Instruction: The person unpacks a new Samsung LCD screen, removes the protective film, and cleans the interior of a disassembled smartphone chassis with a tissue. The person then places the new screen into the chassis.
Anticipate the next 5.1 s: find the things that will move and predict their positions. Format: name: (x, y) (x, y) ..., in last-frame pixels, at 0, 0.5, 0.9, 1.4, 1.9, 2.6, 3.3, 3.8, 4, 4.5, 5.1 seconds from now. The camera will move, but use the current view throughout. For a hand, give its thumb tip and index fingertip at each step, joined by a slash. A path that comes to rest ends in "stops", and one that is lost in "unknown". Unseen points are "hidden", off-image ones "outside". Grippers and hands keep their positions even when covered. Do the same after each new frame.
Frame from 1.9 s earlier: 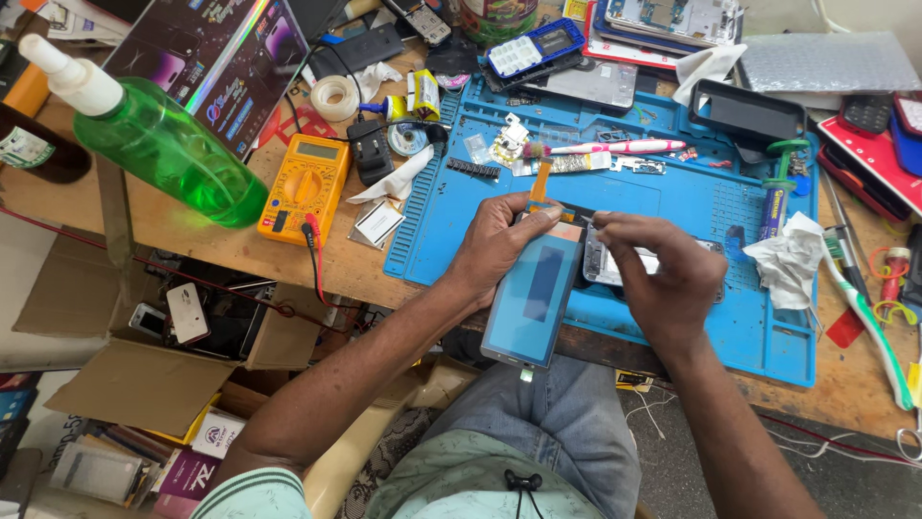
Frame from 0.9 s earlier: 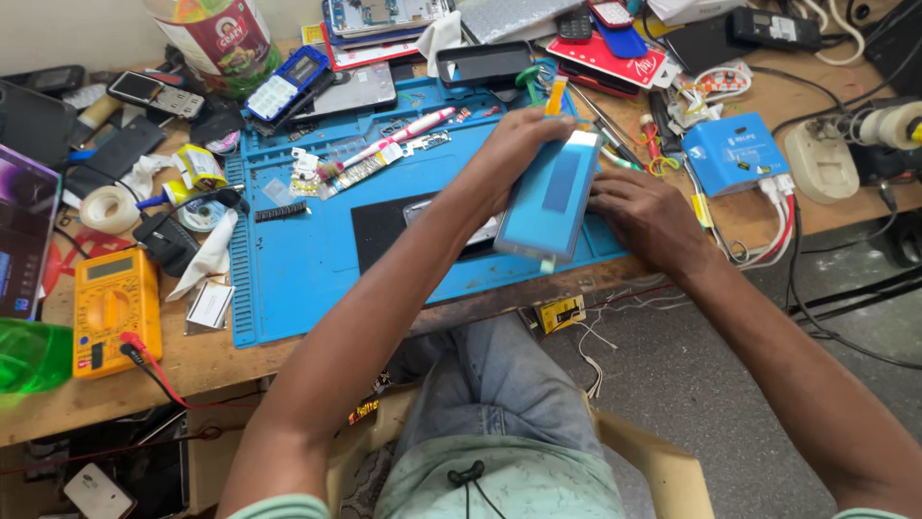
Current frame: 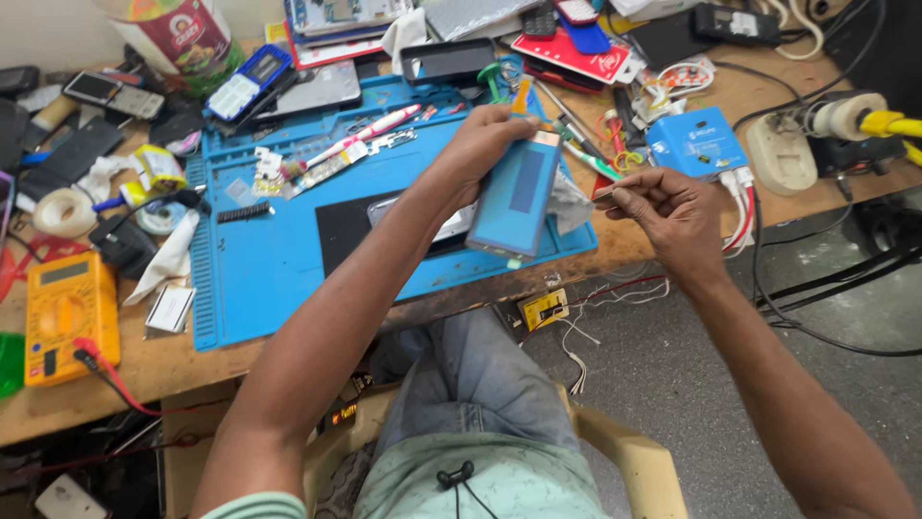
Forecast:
phone LCD screen with orange flex cable: (516, 196) (528, 265) (526, 247) (507, 255) (478, 263) (474, 276) (484, 278) (486, 283) stops
small thin metal blade: (601, 198) (589, 186) (616, 166) (533, 178) (497, 185) (516, 184) (514, 201) (513, 205) stops
left hand: (540, 124)/(543, 133) (564, 186)/(568, 194) (547, 169)/(552, 172) (500, 173)/(513, 175) (475, 179)/(488, 182) (487, 195)/(504, 182) (489, 192)/(503, 200) (492, 194)/(505, 204) stops
right hand: (617, 195)/(613, 187) (612, 176)/(609, 171) (640, 161)/(643, 153) (553, 179)/(562, 168) (517, 199)/(511, 191) (528, 178)/(534, 167) (531, 220)/(528, 209) (526, 226)/(521, 215) (525, 227)/(520, 216) (533, 228)/(518, 220) (533, 232)/(520, 227)

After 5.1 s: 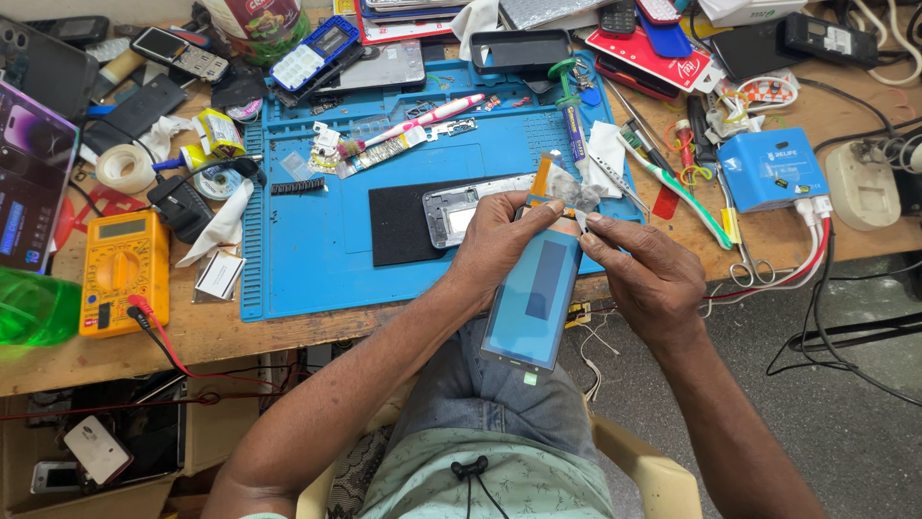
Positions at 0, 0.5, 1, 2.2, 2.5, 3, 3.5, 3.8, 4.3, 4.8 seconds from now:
phone LCD screen with orange flex cable: (533, 294) (534, 295) (536, 296) (543, 274) stops
small thin metal blade: (581, 219) (583, 221) (584, 220) (576, 192) stops
left hand: (557, 206)/(569, 217) (560, 209)/(569, 220) (563, 208)/(572, 220) (555, 195)/(561, 197) stops
right hand: (595, 244)/(584, 237) (597, 246)/(588, 239) (603, 240)/(596, 233) (596, 189)/(604, 188) stops

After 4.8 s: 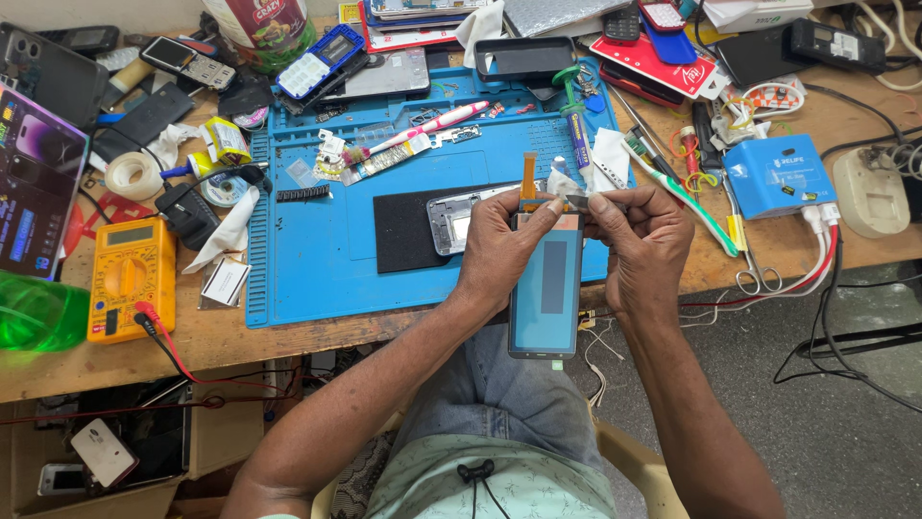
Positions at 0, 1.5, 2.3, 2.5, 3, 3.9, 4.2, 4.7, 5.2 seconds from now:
phone LCD screen with orange flex cable: (546, 287) (548, 220) (534, 201) stops
small thin metal blade: (578, 202) (552, 158) (520, 125) stops
left hand: (557, 207)/(564, 210) (504, 149)/(513, 149) (506, 135)/(509, 135) (507, 137)/(509, 136) stops
right hand: (598, 200)/(607, 198) (567, 160)/(569, 148) (530, 130)/(533, 119) (527, 131)/(531, 120) (528, 131)/(531, 123) stops

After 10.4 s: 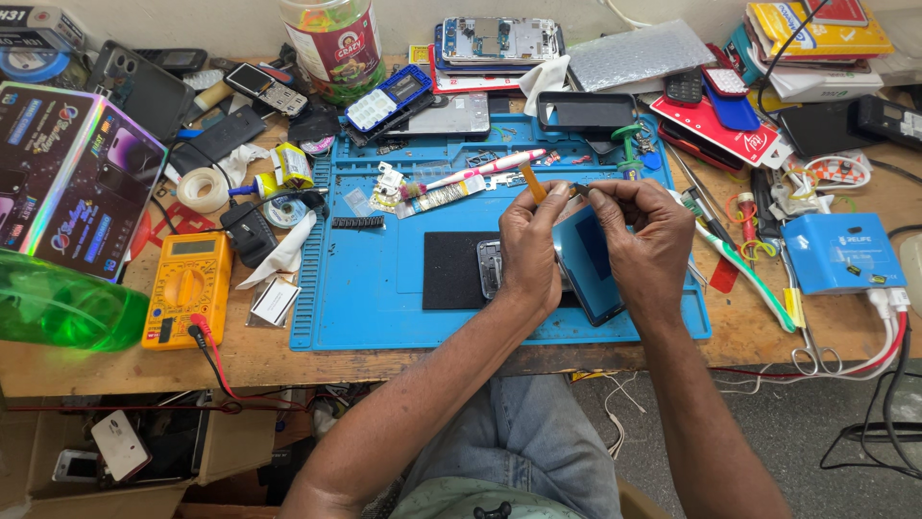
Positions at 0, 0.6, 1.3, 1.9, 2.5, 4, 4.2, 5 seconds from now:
phone LCD screen with orange flex cable: (585, 259) (539, 259) (517, 239) (569, 235) (572, 264) (588, 263) (594, 246) (556, 178)
crumpled stained white tissue: hidden hidden hidden hidden hidden (635, 254) (584, 302) (588, 293)
left hand: (560, 190)/(572, 194) (518, 190)/(536, 188) (499, 196)/(536, 190) (483, 195)/(581, 179) (493, 193)/(588, 182) (488, 180)/(574, 164) (486, 155)/(574, 139) (543, 168)/(554, 149)
right hand: (590, 194)/(592, 188) (556, 205)/(556, 197) (546, 203)/(555, 201) (548, 237)/(559, 241) (570, 218)/(573, 222) (652, 242)/(653, 218) (612, 272)/(602, 250) (592, 134)/(589, 90)

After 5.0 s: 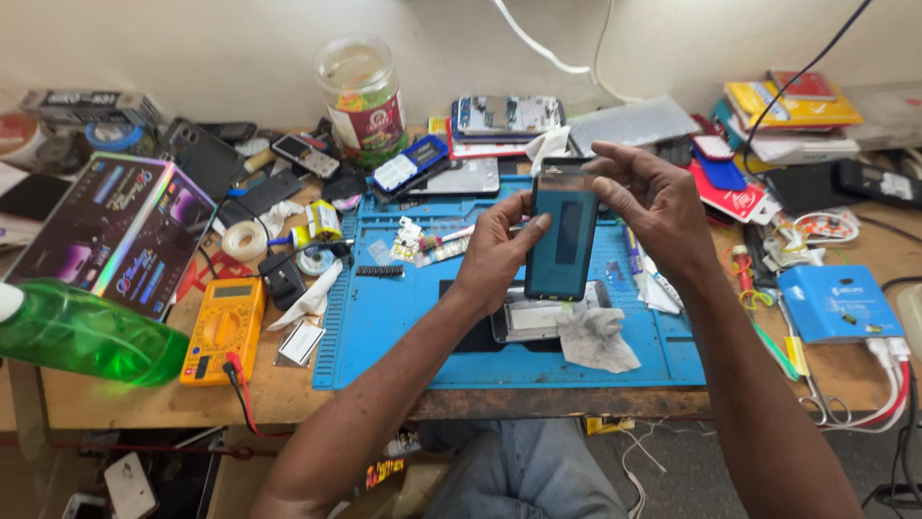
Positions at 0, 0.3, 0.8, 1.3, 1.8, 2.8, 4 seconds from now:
phone LCD screen with orange flex cable: (562, 231) (546, 211) (530, 211) (535, 214) (536, 220) (528, 260) (533, 263)
left hand: (550, 221)/(559, 204) (414, 143)/(416, 132) (510, 199)/(514, 188) (518, 204)/(520, 191) (520, 211)/(523, 197) (518, 203)/(517, 218) (521, 213)/(521, 212)
right hand: (592, 193)/(589, 156) (558, 204)/(552, 178) (611, 136)/(564, 161) (561, 170)/(553, 171) (559, 178)/(552, 173) (539, 198)/(534, 204) (539, 213)/(536, 213)

